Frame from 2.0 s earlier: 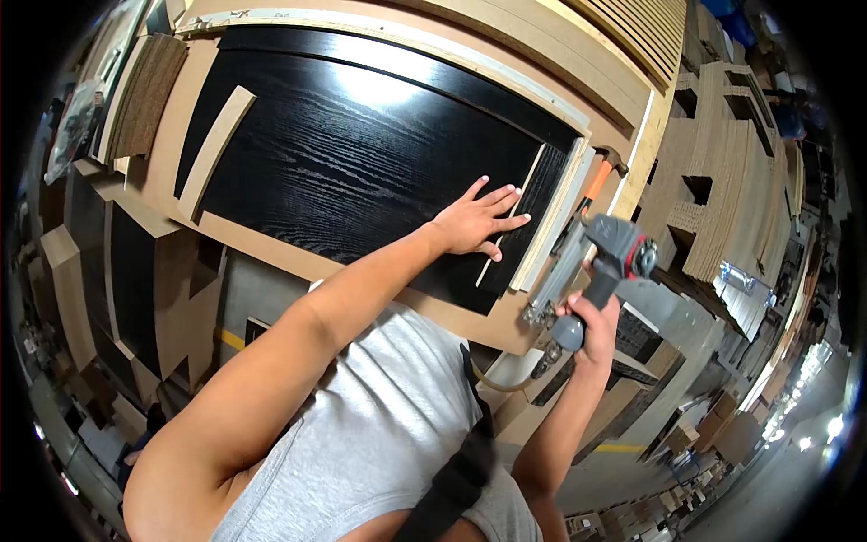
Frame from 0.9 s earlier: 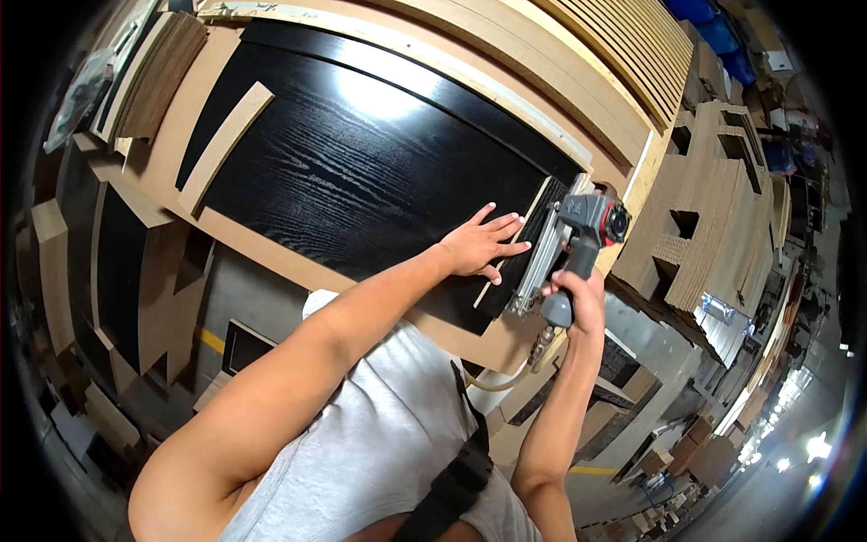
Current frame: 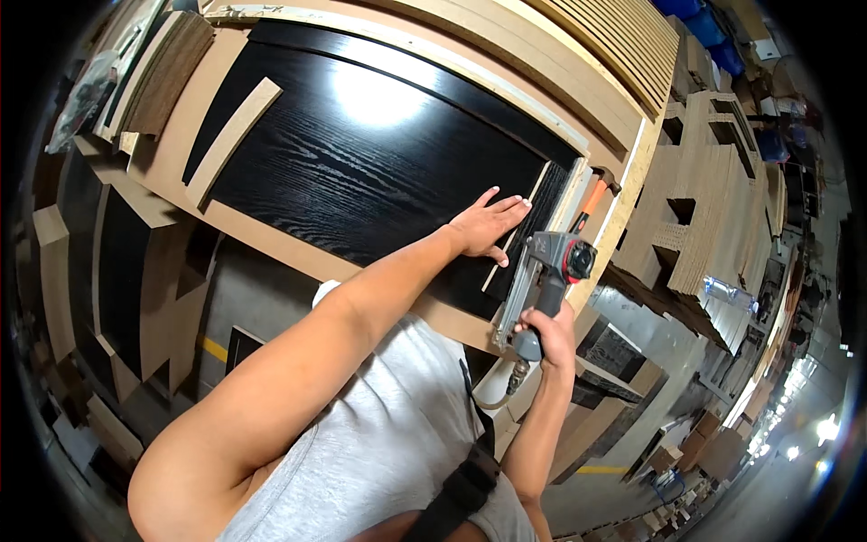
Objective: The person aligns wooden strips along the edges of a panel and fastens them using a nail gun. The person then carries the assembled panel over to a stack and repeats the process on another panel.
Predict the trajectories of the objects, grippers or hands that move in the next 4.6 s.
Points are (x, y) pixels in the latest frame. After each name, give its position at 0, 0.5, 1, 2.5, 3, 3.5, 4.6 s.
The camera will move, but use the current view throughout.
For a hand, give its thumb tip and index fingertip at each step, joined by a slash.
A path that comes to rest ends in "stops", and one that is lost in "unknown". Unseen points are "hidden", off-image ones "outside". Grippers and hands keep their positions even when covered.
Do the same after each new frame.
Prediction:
grey and red nail gun: (550, 274) (523, 320) (519, 328) (499, 361) (336, 249) (275, 206) (269, 55)
short black-faced wooden strip: (230, 140) (230, 140) (230, 140) (227, 146) (225, 126) (228, 110) (221, 90)
left hand: (505, 265)/(526, 206) (503, 258)/(527, 203) (501, 255)/(528, 200) (306, 130)/(290, 100) (240, 91)/(239, 80) (259, 74)/(260, 65) (265, 62)/(264, 56)
right hand: (527, 312)/(531, 300) (494, 358)/(501, 331) (488, 361)/(498, 343) (469, 368)/(488, 349) (306, 275)/(326, 260) (252, 242)/(268, 225) (246, 82)/(269, 73)

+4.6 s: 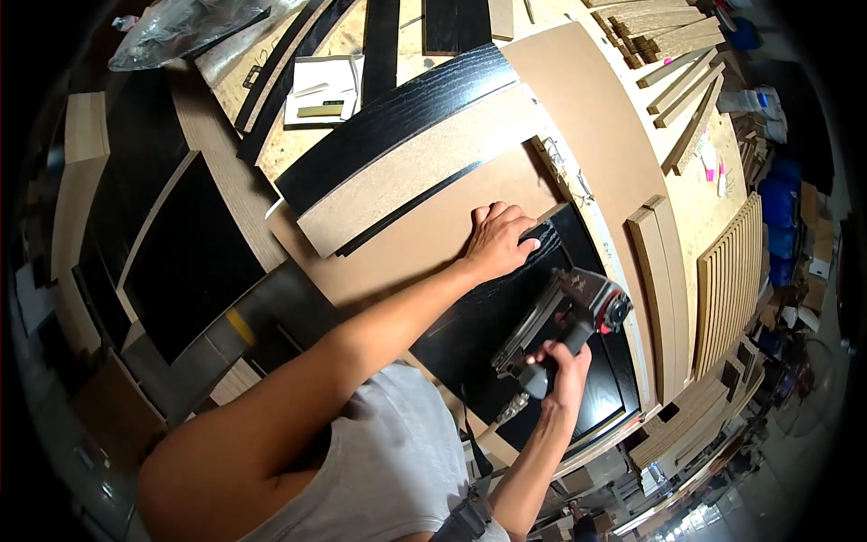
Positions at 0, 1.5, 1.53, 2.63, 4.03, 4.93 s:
grey and red nail gun: (574, 317) (544, 339) (538, 349) (523, 325) (466, 365) (500, 400)
short black-faced wooden strip: (494, 271) (475, 273) (471, 280) (476, 285) (481, 283) (496, 270)
left hand: (535, 243)/(534, 224) (510, 251)/(512, 227) (499, 260)/(501, 236) (428, 308)/(424, 299) (429, 308)/(425, 298) (424, 297)/(417, 288)
right hand: (550, 343)/(556, 318) (511, 375)/(517, 355) (506, 381)/(512, 361) (498, 359)/(502, 336) (445, 402)/(449, 374) (477, 428)/(483, 408)

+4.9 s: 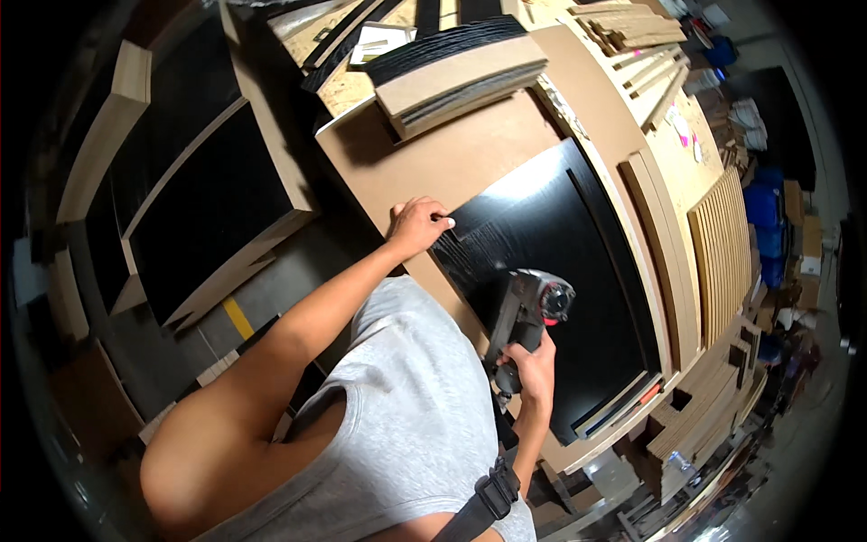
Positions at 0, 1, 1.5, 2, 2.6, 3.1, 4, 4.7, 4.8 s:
grey and red nail gun: (531, 312) (594, 445) (598, 438) (598, 440) (603, 451) (605, 445) stops
long black-faced wooden strip: (664, 251) (664, 251) (654, 266) (656, 271) (516, 376) (503, 367) (500, 349) stops
left hand: (450, 224)/(443, 218) (583, 251)/(599, 228) (645, 263)/(666, 253) (663, 264)/(665, 256) (528, 377)/(514, 355) (519, 371)/(507, 350) (407, 206)/(391, 189) (417, 209)/(400, 197) (412, 207)/(397, 195)
right hand: (510, 348)/(514, 327) (575, 451)/(593, 453) (581, 437)/(595, 445) (583, 445)/(594, 452) (571, 462)/(570, 453) (572, 452)/(568, 449) (555, 437)/(560, 435) stops

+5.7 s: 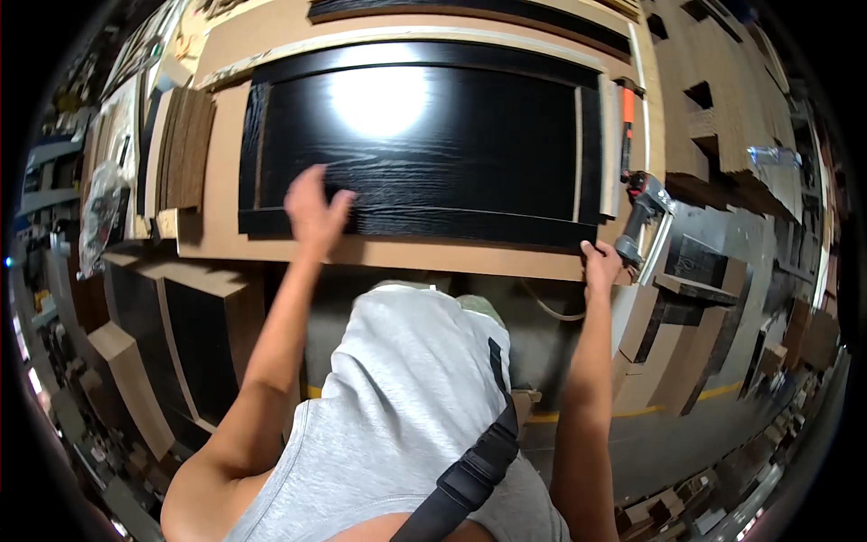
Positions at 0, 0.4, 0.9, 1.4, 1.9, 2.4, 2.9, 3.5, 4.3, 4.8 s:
grey and red nail gun: (643, 210) (643, 210) (643, 201) (637, 267) (612, 256) (604, 256) (532, 243) (506, 240) (414, 229) (330, 221)
long black-faced wooden strip: (417, 225) (427, 226) (426, 224) (423, 223) (414, 223) (407, 222) (396, 225) (387, 224) (361, 222) (370, 221)
left hand: (344, 198)/(321, 172) (507, 245)/(522, 218) (510, 246)/(525, 219) (512, 248)/(525, 220) (512, 247)/(526, 219) (512, 245)/(525, 216) (457, 241)/(462, 202) (434, 241)/(438, 199) (341, 227)/(322, 188) (267, 226)/(262, 222)
right hand: (581, 242)/(588, 241) (574, 242)/(584, 242) (618, 227)/(657, 221) (619, 294)/(625, 286) (599, 293)/(597, 285) (592, 294)/(589, 275) (530, 286)/(531, 279) (509, 286)/(508, 274) (428, 277)/(429, 252) (359, 265)/(356, 248)

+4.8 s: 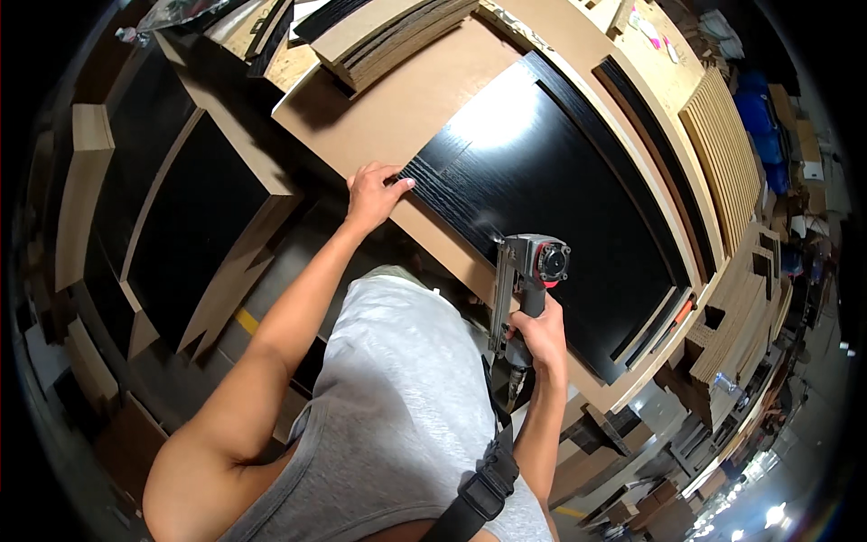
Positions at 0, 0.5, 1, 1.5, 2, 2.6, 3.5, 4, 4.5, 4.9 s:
grey and red nail gun: (531, 274) (525, 265) (465, 192) (459, 185) (474, 208) (623, 362) (629, 373) (631, 384) stops
black wood-grain panel: (558, 206) (558, 206) (558, 206) (558, 206) (558, 206) (558, 206) (558, 206) (565, 225) (544, 231) (501, 240)
short black-faced wooden strip: (470, 114) (470, 114) (470, 114) (470, 114) (470, 114) (470, 114) (470, 114) (493, 100) (481, 95) (468, 92)
long black-faced wooden strip: (504, 264) (496, 256) (507, 275) (507, 275) (507, 275) (507, 275) (507, 275) (512, 281) (488, 280) (429, 288)
left hand: (411, 183)/(403, 171) (416, 186)/(404, 175) (422, 189)/(411, 178) (425, 188)/(413, 179) (420, 189)/(408, 179) (389, 175)/(382, 165) (367, 156)/(351, 144) (418, 121)/(399, 96) (429, 96)/(427, 70) (426, 91)/(435, 67)
right hand: (513, 317)/(514, 299) (510, 309)/(511, 289) (468, 244)/(466, 228) (463, 238)/(465, 223) (476, 261)/(478, 239) (595, 379)/(606, 371) (601, 371)/(619, 382) (599, 357)/(602, 366) (565, 379)/(565, 388) (487, 394)/(487, 411)

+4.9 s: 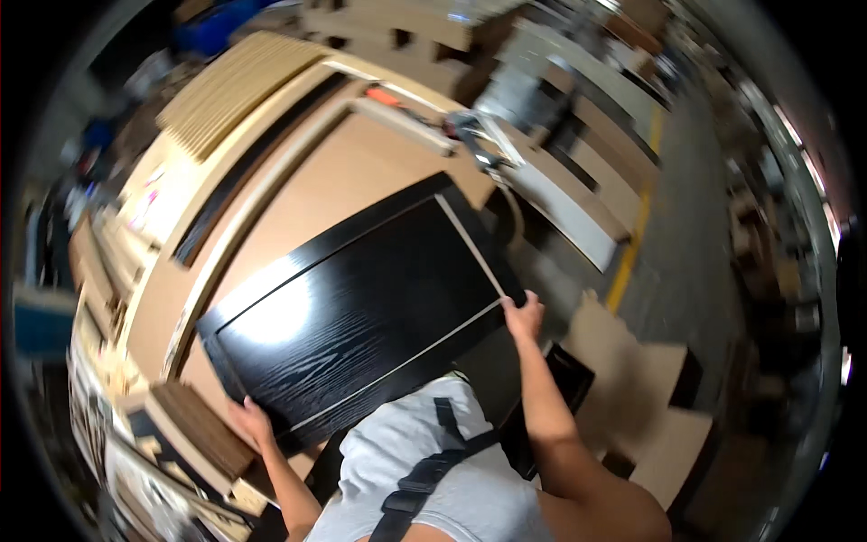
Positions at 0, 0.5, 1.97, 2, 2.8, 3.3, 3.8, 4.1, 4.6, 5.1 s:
black wood-grain panel: (355, 312) (365, 312) (359, 310) (359, 312) (374, 353) (357, 285) (351, 220) (344, 226) (342, 226) hidden
short black-faced wooden strip: (233, 379) (230, 372) (239, 394) (239, 396) (193, 408) hidden hidden hidden hidden hidden
long black-faced wooden strip: (406, 373) (390, 383) (402, 363) (403, 363) (393, 384) hidden hidden hidden hidden hidden
bunch of short black wooden strips: hidden hidden hidden hidden hidden (206, 437) (247, 362) (239, 363) (231, 369) (225, 371)
left hand: (247, 394)/(227, 390) (232, 390)/(215, 385) (404, 382)/(410, 353) (402, 384)/(408, 354) (359, 443)/(383, 394) (346, 334)/(330, 292) (314, 346)/(292, 332) (269, 355)/(253, 338) (255, 367)/(240, 347) (241, 381)/(219, 374)
right hand: (506, 299)/(528, 291) (489, 315)/(530, 310) (505, 392)/(515, 390) (508, 393)/(517, 391) (533, 407)/(580, 343) (598, 287)/(601, 261) (606, 231)/(599, 212) (615, 232)/(601, 215) (615, 227)/(595, 216) unknown

